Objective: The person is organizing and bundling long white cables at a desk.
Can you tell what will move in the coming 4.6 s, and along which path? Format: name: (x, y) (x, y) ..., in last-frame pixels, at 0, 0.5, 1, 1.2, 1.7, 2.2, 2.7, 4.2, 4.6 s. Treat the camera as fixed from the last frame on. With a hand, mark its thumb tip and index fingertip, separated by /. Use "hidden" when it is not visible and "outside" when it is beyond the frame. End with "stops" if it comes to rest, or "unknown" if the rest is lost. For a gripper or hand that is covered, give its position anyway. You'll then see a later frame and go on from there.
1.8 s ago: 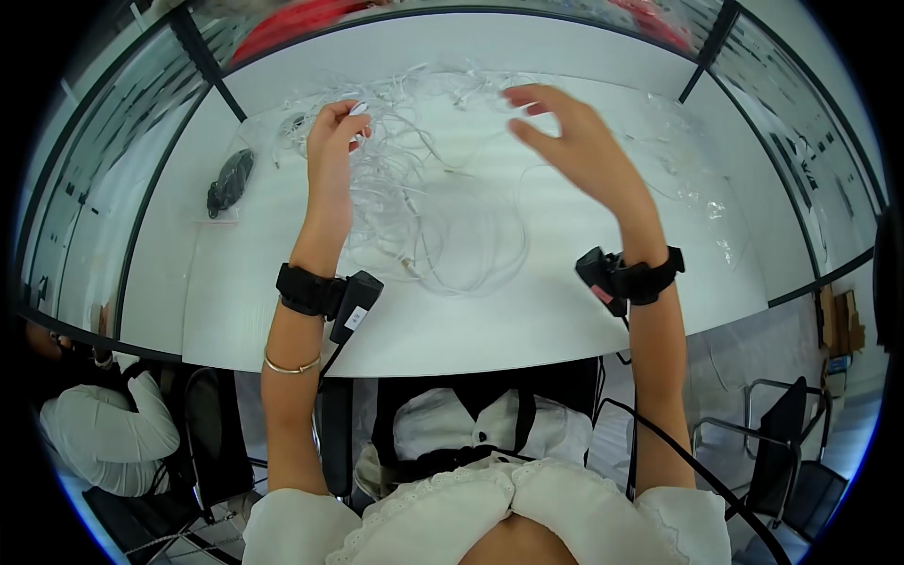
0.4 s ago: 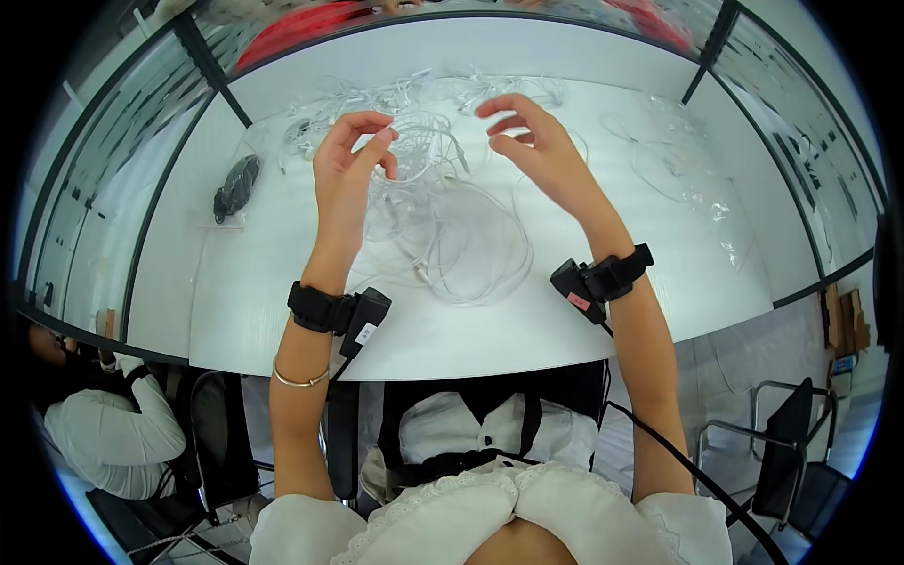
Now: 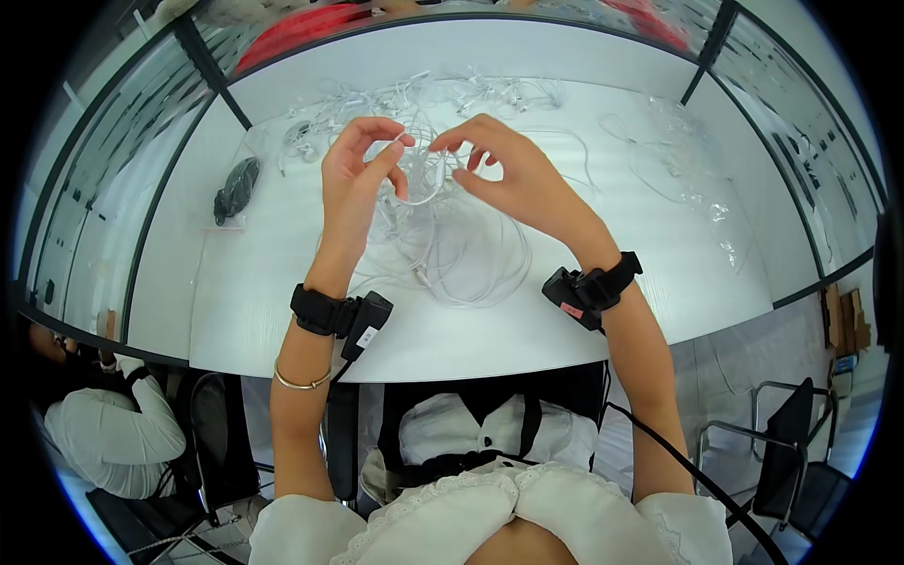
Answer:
tangled bunch of white cables: (441, 229) (449, 211) (463, 214) (458, 212) (464, 223) (465, 224) (468, 231) (459, 228) (459, 224)
left hand: (398, 139)/(401, 129) (418, 160)/(404, 120) (403, 178)/(408, 154) (386, 164)/(391, 145) (414, 169)/(432, 138) (415, 161)/(422, 149) (427, 169)/(432, 155) (406, 164)/(406, 156) (327, 121)/(325, 114)
right hand: (462, 174)/(442, 153) (561, 75)/(536, 85) (648, 71)/(622, 77) (575, 96)/(570, 95) (488, 164)/(492, 156) (495, 144)/(512, 163) (483, 160)/(487, 182) (477, 170)/(487, 168) (493, 155)/(523, 186)

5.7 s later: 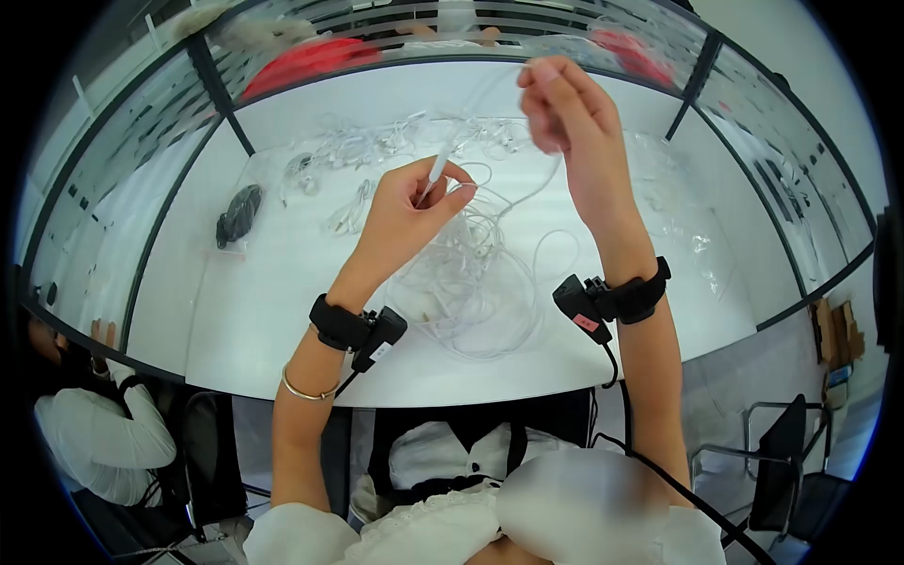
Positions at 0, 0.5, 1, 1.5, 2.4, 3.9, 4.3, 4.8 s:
left hand: (470, 195)/(468, 183) (489, 207)/(478, 206) (465, 206)/(469, 196) (465, 198)/(467, 169) (394, 209)/(407, 189) (442, 171)/(432, 144) (463, 217)/(461, 202) (438, 203)/(431, 191)
right hand: (540, 73)/(517, 88) (441, 197)/(404, 184) (425, 279)/(397, 211) (508, 159)/(492, 159) (742, 162)/(742, 132) (473, 194)/(471, 186) (636, 116)/(610, 98) (730, 142)/(715, 110)

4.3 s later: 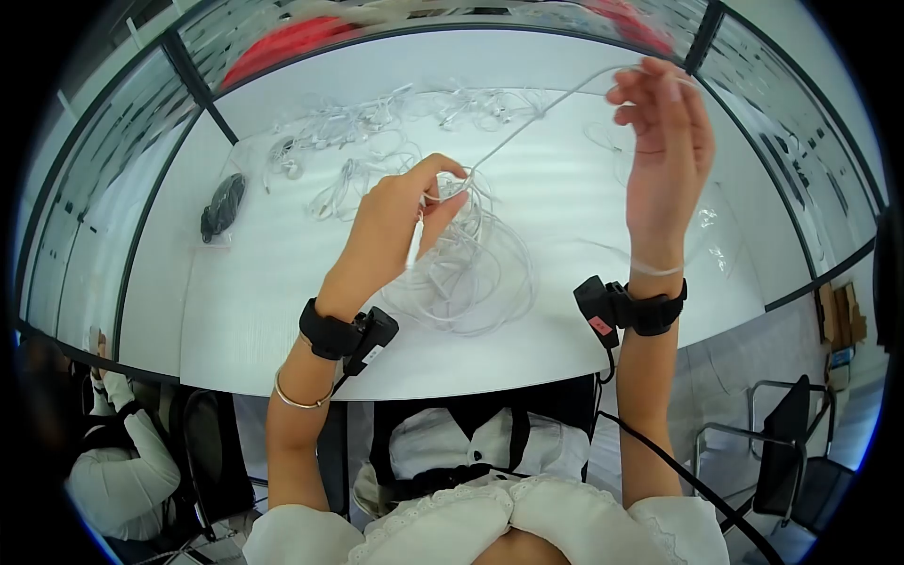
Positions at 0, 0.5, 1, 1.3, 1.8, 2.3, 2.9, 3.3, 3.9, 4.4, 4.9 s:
tangled bunch of white cables: (458, 254) (453, 246) (427, 235) (420, 221) (413, 217) (404, 228) (444, 213) (445, 237) (446, 223) (441, 209) (457, 207)
left hand: (464, 199)/(461, 181) (435, 184)/(426, 170) (318, 83)/(341, 122) (348, 51)/(370, 99) (381, 23)/(398, 71) (337, 29)/(370, 81) (339, 37)/(357, 69) (401, 74)/(380, 126) (412, 135)/(409, 112) (432, 106)/(410, 102) (394, 83)/(394, 96)
right hand: (671, 84)/(638, 62) (763, 121)/(745, 85) (595, 129)/(582, 129) (619, 156)/(587, 94) (487, 205)/(429, 150) (367, 176)/(374, 168) (412, 125)/(408, 127) (405, 159)/(409, 165) (424, 117)/(429, 134) (441, 87)/(455, 92) (459, 72)/(470, 104)

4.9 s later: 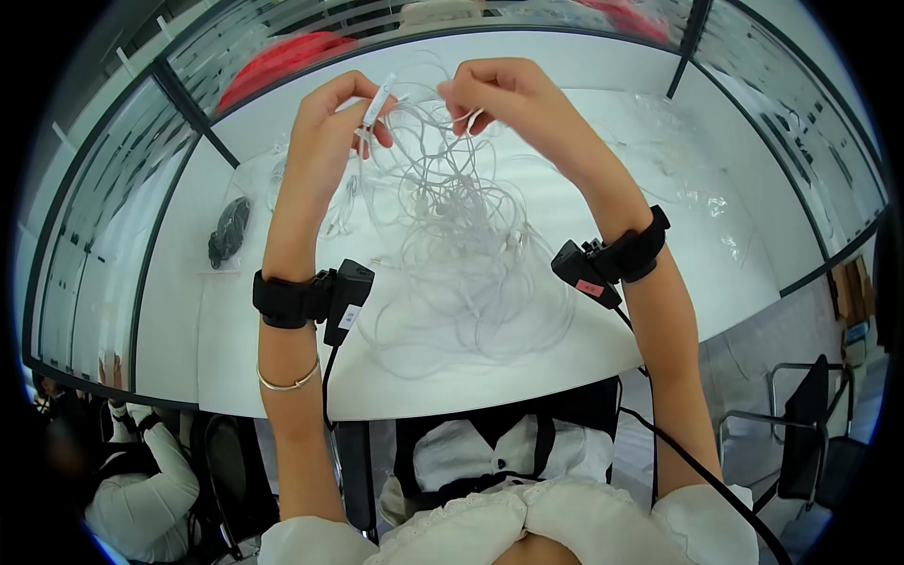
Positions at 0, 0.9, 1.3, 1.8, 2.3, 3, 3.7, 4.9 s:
tangled bunch of white cables: (458, 219) (438, 213) (442, 212) (429, 210) (436, 208) (428, 217) (453, 209) (447, 213)
left hand: (382, 97)/(384, 110) (397, 126)/(417, 103) (363, 79)/(367, 70) (175, 69)/(190, 46) (299, 60)/(316, 51) (302, 56)/(327, 41) (424, 127)/(408, 128) (402, 116)/(409, 118)
right hand: (446, 80)/(462, 112) (471, 56)/(454, 62) (464, 53)/(449, 75) (447, 121)/(452, 124) (493, 12)/(445, 68) (414, 117)/(409, 111) (486, 19)/(450, 84) (504, 150)/(492, 164)

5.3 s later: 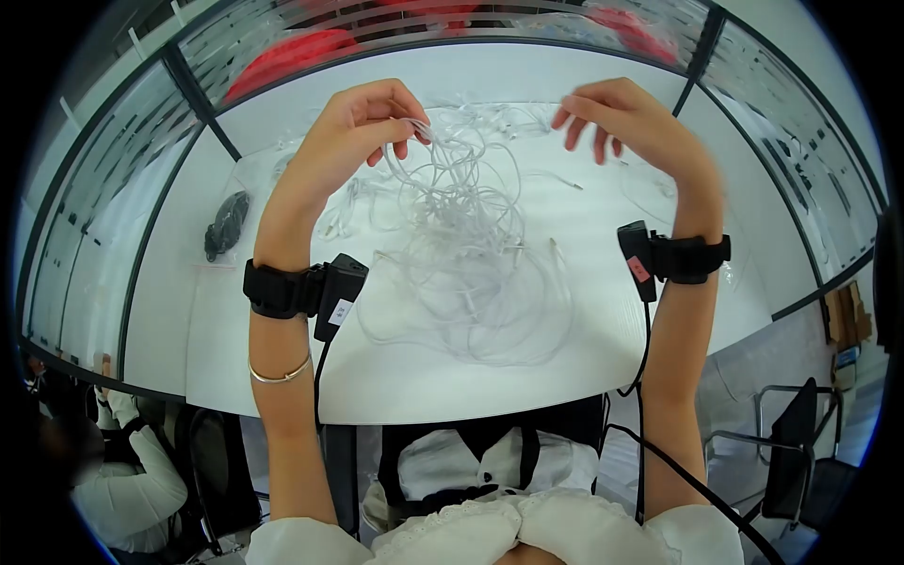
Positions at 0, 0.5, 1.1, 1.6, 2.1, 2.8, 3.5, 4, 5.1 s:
tangled bunch of white cables: (459, 219) (462, 217) (462, 201) (454, 195) (457, 218) (457, 209) (474, 222) (499, 229) (486, 225)
left hand: (411, 131)/(421, 127) (428, 137)/(425, 132) (376, 127)/(365, 127) (348, 121)/(348, 123) (408, 190)/(417, 165) (379, 75)/(394, 86) (271, 62)/(293, 59) (307, 91)/(317, 100) (382, 95)/(372, 87)
right hand: (569, 108)/(566, 131) (486, 91)/(477, 92) (543, 57)/(525, 83) (563, 55)/(533, 89) (501, 169)/(497, 152) (466, 152)/(476, 154) (466, 155)/(477, 150) (527, 144)/(529, 149) (458, 136)/(463, 138)

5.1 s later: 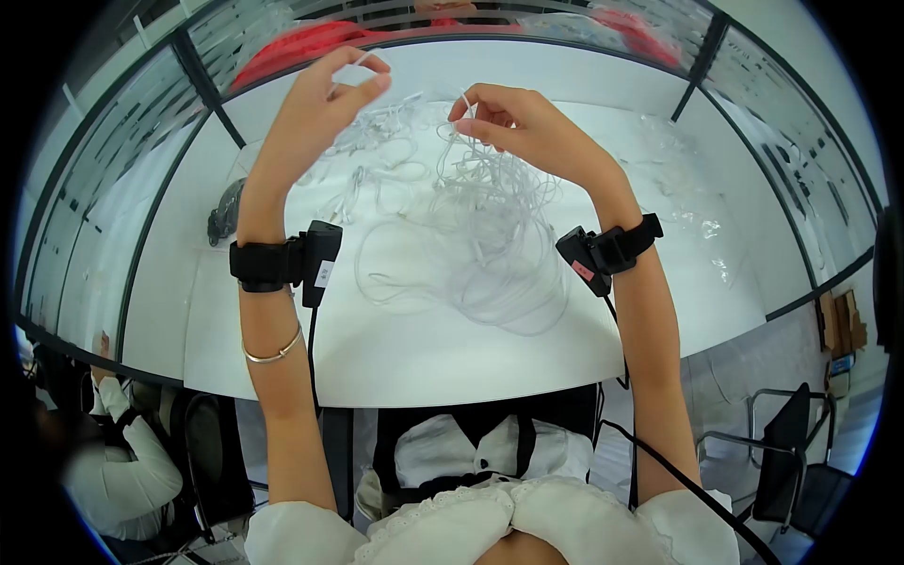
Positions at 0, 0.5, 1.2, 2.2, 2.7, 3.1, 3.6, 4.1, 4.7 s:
tangled bunch of white cables: (487, 212) (497, 212) (469, 210) (491, 211) (482, 211) (480, 205) (479, 196) (456, 192) (392, 186)
left hand: (391, 83)/(380, 76) (458, 125)/(447, 119) (428, 112)/(410, 140) (398, 131)/(396, 118) (391, 133)/(391, 142) (384, 120)/(390, 129) (378, 115)/(378, 129) (348, 114)/(346, 124) (280, 117)/(279, 130)
right hand: (463, 126)/(467, 128) (457, 102)/(469, 127) (449, 120)/(454, 126) (551, 95)/(530, 105) (579, 80)/(574, 79) (579, 102)/(584, 98) (658, 56)/(611, 77) (698, 79)/(686, 71) (763, 147)/(762, 138)

